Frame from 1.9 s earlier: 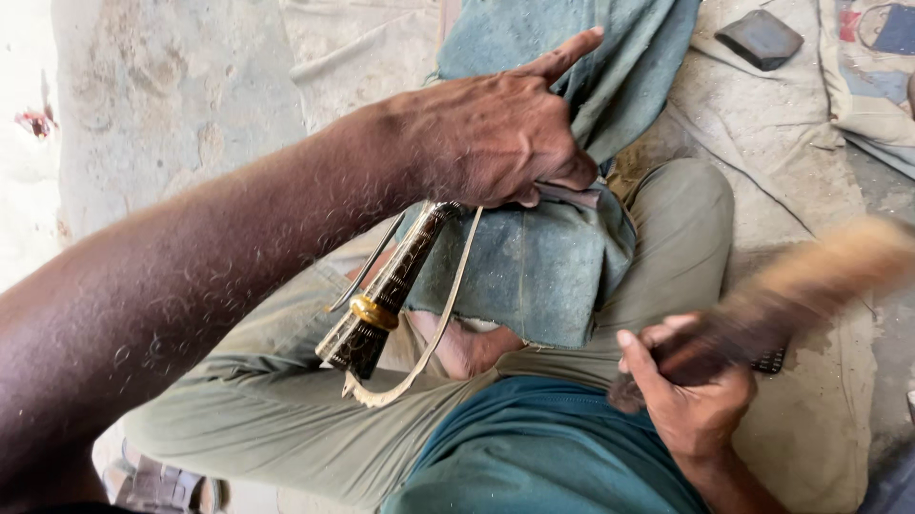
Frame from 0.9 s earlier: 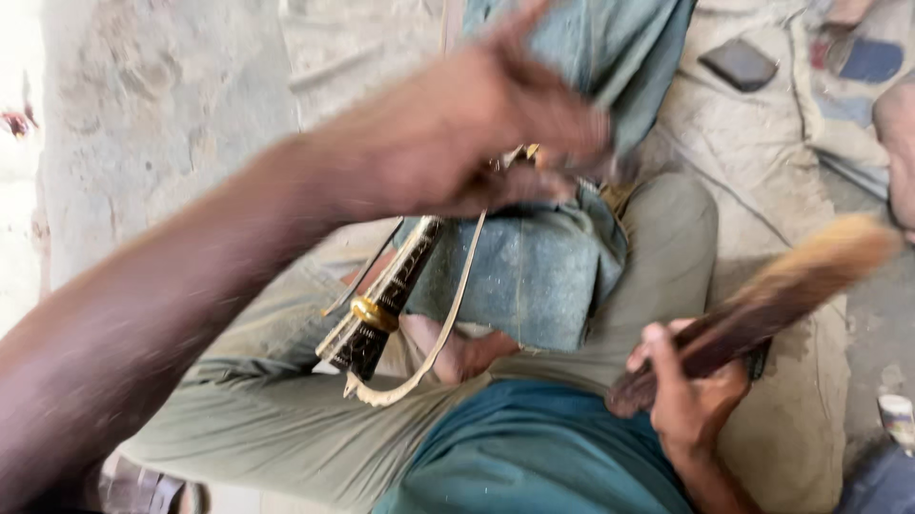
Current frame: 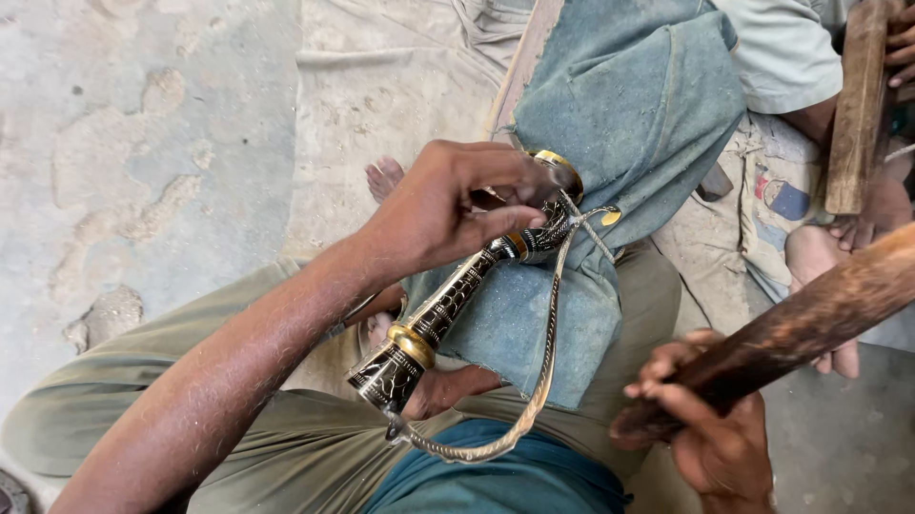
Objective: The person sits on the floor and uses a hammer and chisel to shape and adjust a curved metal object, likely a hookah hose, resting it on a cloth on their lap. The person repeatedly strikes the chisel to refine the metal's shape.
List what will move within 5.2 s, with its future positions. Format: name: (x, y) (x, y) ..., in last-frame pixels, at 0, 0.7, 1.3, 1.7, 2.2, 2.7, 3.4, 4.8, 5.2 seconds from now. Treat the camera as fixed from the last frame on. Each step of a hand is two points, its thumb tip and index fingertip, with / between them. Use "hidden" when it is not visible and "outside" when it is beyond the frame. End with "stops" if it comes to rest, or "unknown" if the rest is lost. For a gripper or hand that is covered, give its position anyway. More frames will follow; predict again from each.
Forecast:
engraved metal ewer with curved spout: (476, 271) (476, 271) (476, 271) (476, 271) (476, 271) (476, 271) (476, 271) (678, 274) (576, 299)
wooden mallet stick: (779, 336) (849, 308) (780, 194) (813, 174) (741, 230) (766, 159) (754, 205) hidden hidden
small steel chisel: (515, 196) (553, 194) (560, 208) (549, 204) (532, 198) (523, 190) (457, 204) (475, 346) (350, 385)
left hand: (538, 228)/(530, 196) (541, 218)/(570, 176) (533, 230)/(570, 187) (523, 224)/(557, 178) (520, 216)/(547, 172) (513, 215)/(531, 178) (478, 236)/(471, 198) (557, 300)/(543, 303) (361, 351)/(371, 335)
right hand: (666, 400)/(688, 349) (791, 280)/(817, 271) (739, 264)/(761, 209) (742, 259)/(727, 222) (786, 268)/(773, 262) (722, 238)/(705, 242) (738, 286)/(781, 248) (637, 396)/(597, 360) (606, 382)/(574, 341)

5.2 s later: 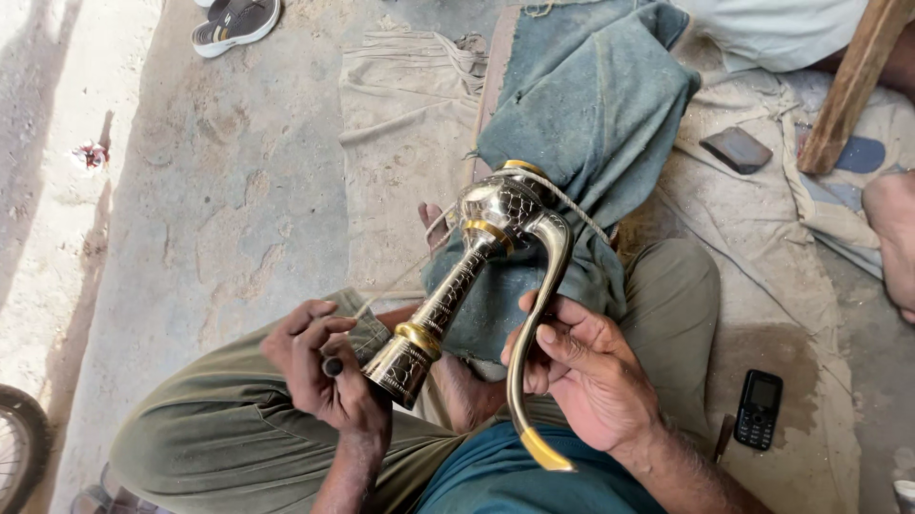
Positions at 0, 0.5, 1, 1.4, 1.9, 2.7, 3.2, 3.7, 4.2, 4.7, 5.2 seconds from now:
engraved metal ewer with curved spout: (473, 260) (465, 247) (420, 243) stops
wooden mallet stick: hidden hidden hidden (613, 374) (696, 283) (700, 105) (774, 65) (692, 117) (697, 99) (669, 93) (658, 124)
small steel chisel: (335, 364) (359, 329) (373, 250) (491, 145) (545, 136) (545, 126) (544, 128) (543, 133) (540, 139) stops
left hand: (338, 337)/(347, 326) (377, 343)/(378, 315) (391, 267)/(391, 243) (514, 177)/(507, 154) (548, 166)/(536, 136) (542, 165)/(538, 127) (542, 165)/(533, 130) (537, 170)/(533, 132) (536, 172)/(530, 136) (537, 175)/(529, 137) (534, 180)/(522, 147)
right hand: (550, 333)/(525, 306) (568, 333)/(545, 316) (631, 253)/(627, 233) (613, 250)/(625, 210) (640, 312)/(645, 300) (742, 165)/(720, 100) (751, 177)/(714, 112) (737, 187)/(706, 117) (723, 183)/(701, 109) (708, 182)/(680, 107) (704, 174)/(685, 112)

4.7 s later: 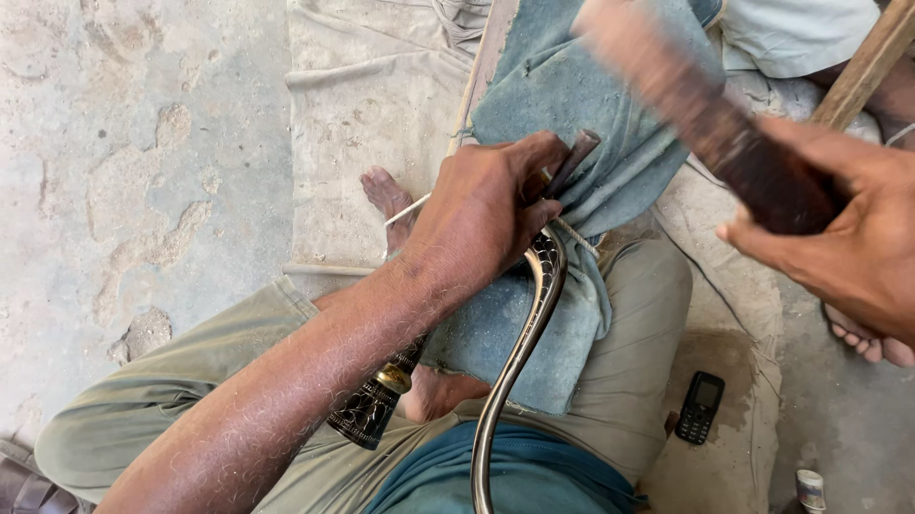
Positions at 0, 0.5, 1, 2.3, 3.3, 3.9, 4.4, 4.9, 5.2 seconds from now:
wooden mallet stick: (718, 126) (697, 160) (771, 144) (749, 193) (785, 251) (729, 268) (691, 287) (792, 433) (813, 341)
small steel chisel: (568, 166) (564, 173) (553, 178) (549, 190) (568, 214) (558, 221) (537, 223) (487, 138) (545, 226)
left hand: (556, 207)/(553, 161) (552, 215)/(545, 174) (547, 219)/(543, 178) (543, 225)/(550, 176) (542, 245)/(554, 204) (544, 242)/(553, 206) (536, 246)/(552, 206) (508, 195)/(492, 166) (533, 247)/(551, 208)
right hand: (740, 236)/(727, 145) (739, 228)/(733, 153) (773, 263)/(785, 241) (751, 297)/(773, 190) (746, 337)/(800, 230) (756, 361)/(803, 262) (744, 357)/(782, 284) (693, 365)/(741, 342) (741, 322)/(771, 298)

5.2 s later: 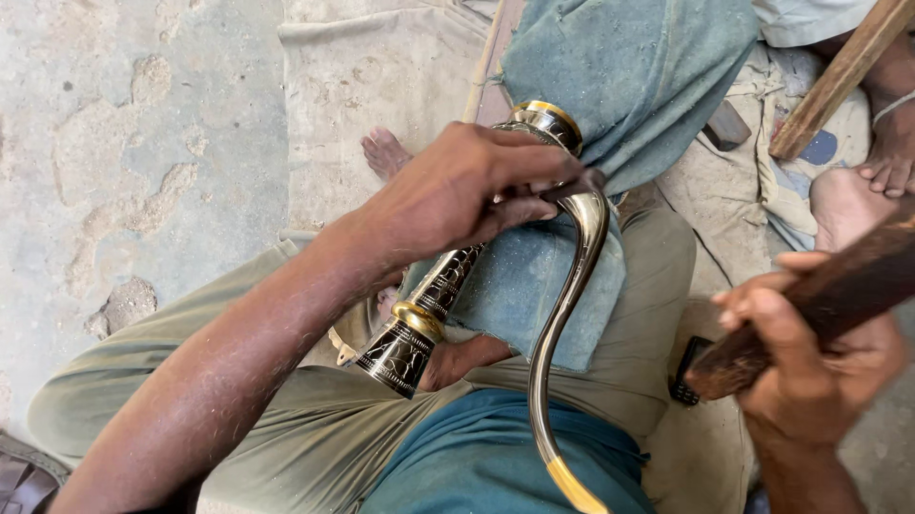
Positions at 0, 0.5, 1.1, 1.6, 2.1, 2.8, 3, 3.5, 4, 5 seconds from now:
wooden mallet stick: (815, 307) (754, 264) (798, 246) (823, 281) (759, 221) (685, 209) (697, 205) (758, 182) (796, 166) (793, 131)
small steel chisel: (569, 188) (587, 208) (579, 182) (577, 214) (571, 212) (554, 206) (566, 205) (549, 194) (542, 186) (529, 177)
left hand: (555, 210)/(576, 169) (565, 232)/(615, 190) (559, 219)/(590, 162) (544, 237)/(600, 198) (540, 236)/(596, 192) (536, 231)/(581, 188) (536, 230)/(582, 186) (527, 228)/(569, 173) (525, 222)/(556, 167) (515, 210)/(532, 154)
right hand: (747, 290)/(777, 268) (703, 307)/(732, 280) (704, 315)/(725, 283) (721, 278)/(747, 262) (704, 262)/(723, 235) (718, 245)/(737, 213) (707, 241)/(733, 214) (719, 250)/(728, 212) (741, 235)/(751, 194) (748, 221)/(763, 194)

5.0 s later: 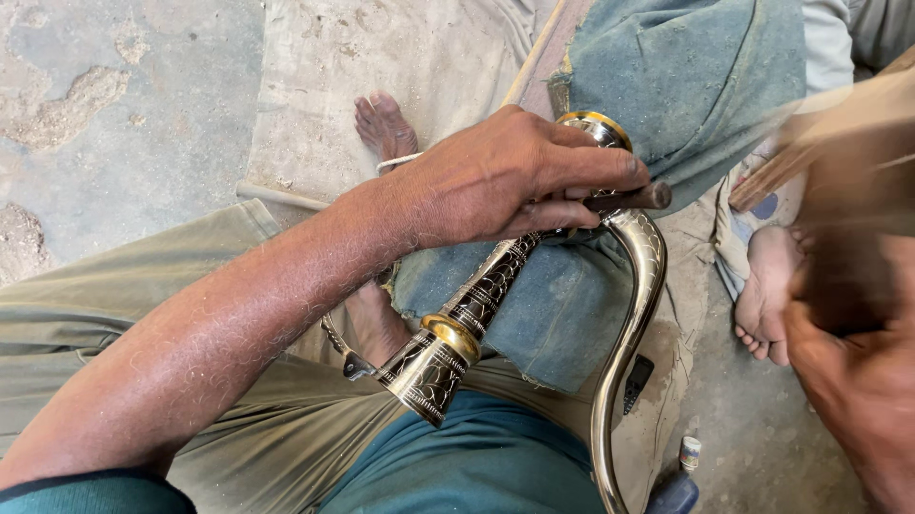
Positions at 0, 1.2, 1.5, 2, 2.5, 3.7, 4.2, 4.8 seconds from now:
wooden mallet stick: (851, 221) outside (806, 367) (849, 308) (724, 266) (838, 234) (737, 255) (757, 257)
small steel chisel: (626, 200) (604, 181) (661, 193) (669, 218) (650, 227) (653, 217) (644, 219) (660, 212)
left hand: (596, 230)/(640, 177) (584, 223)/(611, 162) (630, 229)/(654, 179) (636, 226)/(683, 205) (627, 230)/(678, 212) (617, 220)/(668, 203) (625, 221)/(675, 203) (625, 222)/(676, 191)
right hand: (776, 289)/(800, 269) (828, 287)/(829, 279) (700, 317)/(794, 302) (735, 348)/(781, 326) (727, 328)/(786, 294) (743, 302)/(779, 268) (745, 313)/(785, 280) (733, 315)/(776, 288)

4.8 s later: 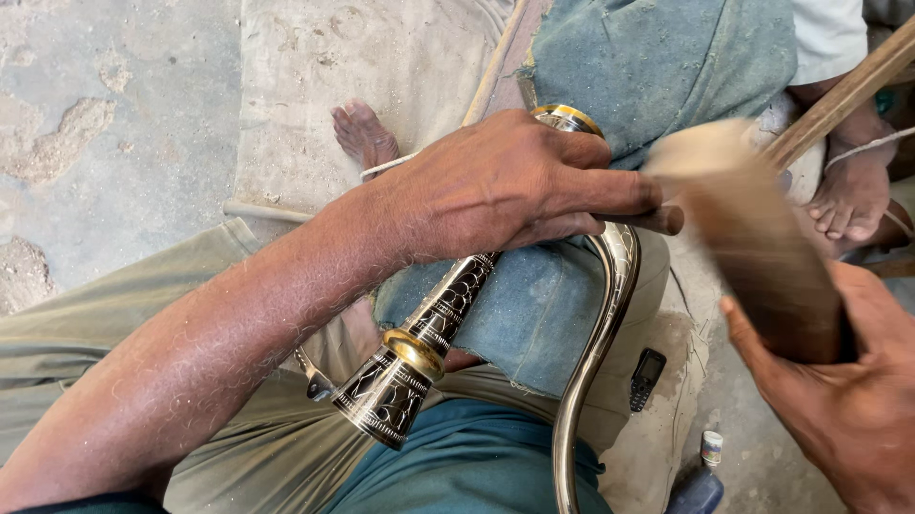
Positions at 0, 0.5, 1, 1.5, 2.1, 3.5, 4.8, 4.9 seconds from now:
wooden mallet stick: (758, 250) (877, 278) (842, 234) (870, 220) (814, 230) (748, 228) (782, 370) (784, 387)
small steel chisel: (640, 218) (642, 211) (633, 211) (628, 204) (630, 191) (599, 184) (688, 186) (683, 202)
left hand: (604, 231)/(656, 196) (604, 225)/(649, 189) (598, 224)/(646, 186) (594, 223)/(640, 185) (592, 209)/(645, 172) (590, 209)/(626, 156) (654, 224)/(708, 166) (659, 229)/(720, 180)
right hand: (733, 313)/(779, 283) (768, 319)/(793, 285) (761, 310)/(778, 292) (759, 310)/(779, 280) (763, 305)/(768, 275) (764, 303)/(812, 250) (690, 343)/(725, 325) (723, 364)/(767, 345)

